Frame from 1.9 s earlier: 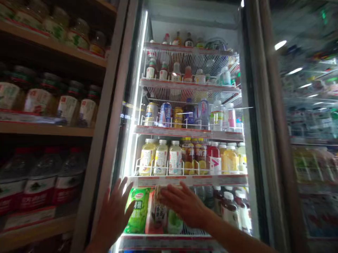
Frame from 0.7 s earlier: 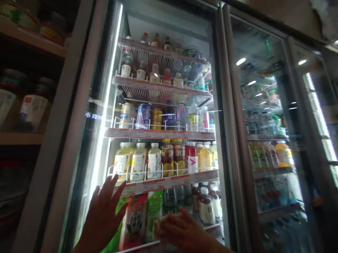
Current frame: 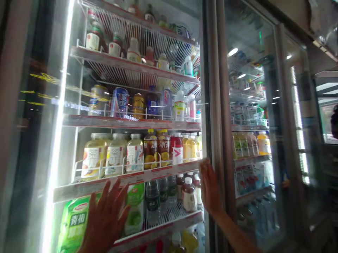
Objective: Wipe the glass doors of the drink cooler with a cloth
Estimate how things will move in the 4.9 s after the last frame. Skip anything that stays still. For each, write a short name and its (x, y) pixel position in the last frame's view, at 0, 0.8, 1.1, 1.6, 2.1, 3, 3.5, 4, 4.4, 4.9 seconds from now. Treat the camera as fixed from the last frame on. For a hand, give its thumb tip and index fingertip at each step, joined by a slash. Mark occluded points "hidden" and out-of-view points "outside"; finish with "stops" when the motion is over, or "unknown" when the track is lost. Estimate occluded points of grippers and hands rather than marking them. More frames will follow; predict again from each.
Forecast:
small beige cloth: (204, 164) (167, 155) (133, 215) (99, 175) (18, 226) (53, 54) (130, 75) (178, 54) (150, 26) (165, 8)
left hand: (131, 207)/(128, 187) (111, 222)/(108, 202) (80, 246)/(84, 224) outside/(16, 244) outside (46, 35)/outside (77, 62)/(72, 32) (74, 25)/outside (82, 21)/outside (79, 21)/outside
right hand: (204, 183)/(205, 171) (172, 182)/(166, 168) (147, 221)/(129, 219) (106, 209)/(89, 194) (41, 248)/(18, 236) (72, 69)/(54, 49) (156, 88)/(150, 68) (180, 69)/(181, 51) (155, 42)/(153, 25) (156, 22)/(159, 9)

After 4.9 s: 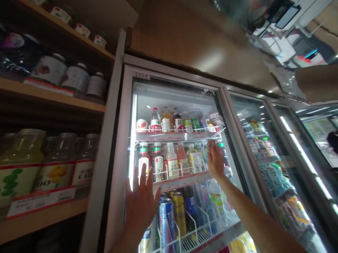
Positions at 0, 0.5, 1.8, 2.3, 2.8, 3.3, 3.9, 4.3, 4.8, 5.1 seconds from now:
small beige cloth: (211, 143) (212, 136) (205, 131) (220, 140) (201, 139) (190, 130) (201, 145) (172, 134) (195, 123) (235, 155)
left hand: (157, 185)/(152, 166) (153, 181)/(150, 162) (157, 149)/(151, 136) (162, 149)/(158, 136) (216, 151)/(211, 141) (198, 142)/(194, 132) (201, 156)/(200, 145) (181, 146)/(177, 136) (205, 135)/(202, 126) (239, 163)/(239, 154)
right hand: (205, 153)/(205, 141) (210, 144)/(209, 135) (200, 142)/(201, 130) (211, 147)/(214, 135) (222, 162)/(225, 148) (226, 156)/(229, 145) (227, 156)/(226, 146) (228, 156)/(227, 146) (242, 162)/(244, 150) (254, 166)/(255, 155)

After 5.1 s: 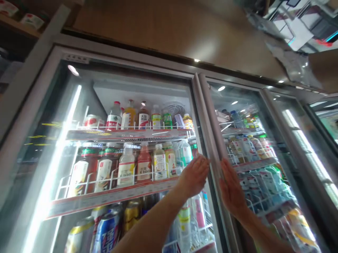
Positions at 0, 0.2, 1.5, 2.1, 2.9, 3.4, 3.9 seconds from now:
small beige cloth: (203, 160) (196, 142) (22, 158) (152, 167) (200, 154) (194, 178) (171, 187)
left hand: (205, 172)/(208, 159) (204, 165)/(205, 153) (73, 170)/(67, 155) (149, 187)/(155, 171) (202, 174)/(205, 162) (190, 195)/(196, 180) (165, 203)/(172, 187)
right hand: (221, 178)/(222, 162) (229, 178)/(230, 162) (184, 174)/(186, 159) (187, 175)/(187, 160) (218, 182)/(219, 166) (210, 192)/(211, 175) (193, 198)/(192, 181)

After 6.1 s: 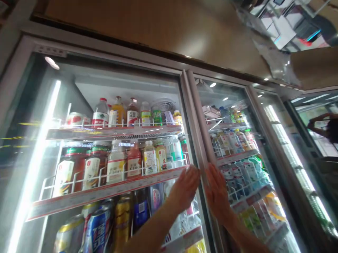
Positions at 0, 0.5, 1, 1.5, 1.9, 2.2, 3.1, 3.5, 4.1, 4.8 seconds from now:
small beige cloth: (193, 171) (169, 176) (80, 170) (62, 214) (53, 180) (109, 183) (169, 144) (180, 155) (145, 168) (56, 153)
left hand: (191, 185)/(196, 172) (167, 191)/(173, 177) (91, 196)/(96, 178) (48, 232)/(65, 209) (61, 214)/(72, 192) (104, 197)/(115, 179) (177, 169)/(180, 155) (187, 188)/(192, 172) (147, 192)/(152, 174) (74, 174)/(75, 157)
right hand: (206, 185)/(207, 169) (193, 191)/(192, 174) (157, 184)/(155, 170) (146, 193)/(140, 178) (147, 199)/(141, 184) (148, 200)/(141, 186) (196, 187)/(195, 172) (207, 194)/(205, 178) (181, 189)/(179, 174) (160, 180)/(158, 166)

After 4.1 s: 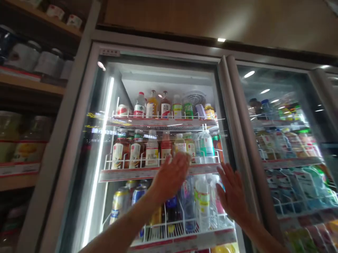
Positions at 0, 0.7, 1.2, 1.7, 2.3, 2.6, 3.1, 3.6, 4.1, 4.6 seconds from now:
small beige cloth: (182, 156) (118, 134) (160, 104) (149, 98) (165, 114) (111, 112) (152, 110) (193, 137) (161, 142) (95, 169)
left hand: (184, 178)/(189, 163) (129, 152)/(130, 139) (175, 122)/(175, 112) (156, 111)/(155, 102) (167, 128)/(169, 119) (128, 121)/(124, 110) (156, 124)/(157, 114) (193, 150)/(195, 139) (169, 162)/(167, 148) (119, 178)/(111, 163)
right hand: (218, 183)/(219, 168) (196, 170)/(195, 156) (208, 149)/(211, 135) (211, 143)/(217, 130) (201, 124)/(205, 114) (200, 127)/(205, 117) (205, 132)/(209, 120) (207, 137)/(210, 126) (188, 158)/(191, 143) (189, 173)/(190, 158)

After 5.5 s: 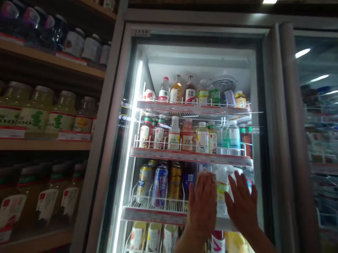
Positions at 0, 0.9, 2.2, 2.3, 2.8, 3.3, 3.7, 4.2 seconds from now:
small beige cloth: (207, 178) (117, 179) (256, 127) (249, 98) (183, 68) (196, 95) (177, 89) (237, 89)
left hand: (215, 199)/(214, 183) (135, 194)/(135, 180) (255, 140)/(264, 131) (255, 121)/(258, 111) (189, 79)/(185, 71) (193, 105)/(195, 96) (184, 106)/(178, 85) (139, 115)/(132, 95)
right hand: (226, 190)/(229, 176) (217, 196)/(217, 181) (283, 180)/(297, 163) (283, 173)/(297, 157) (258, 133)/(266, 117) (237, 133)/(245, 119) (194, 108)/(192, 90) (216, 96)/(218, 87)

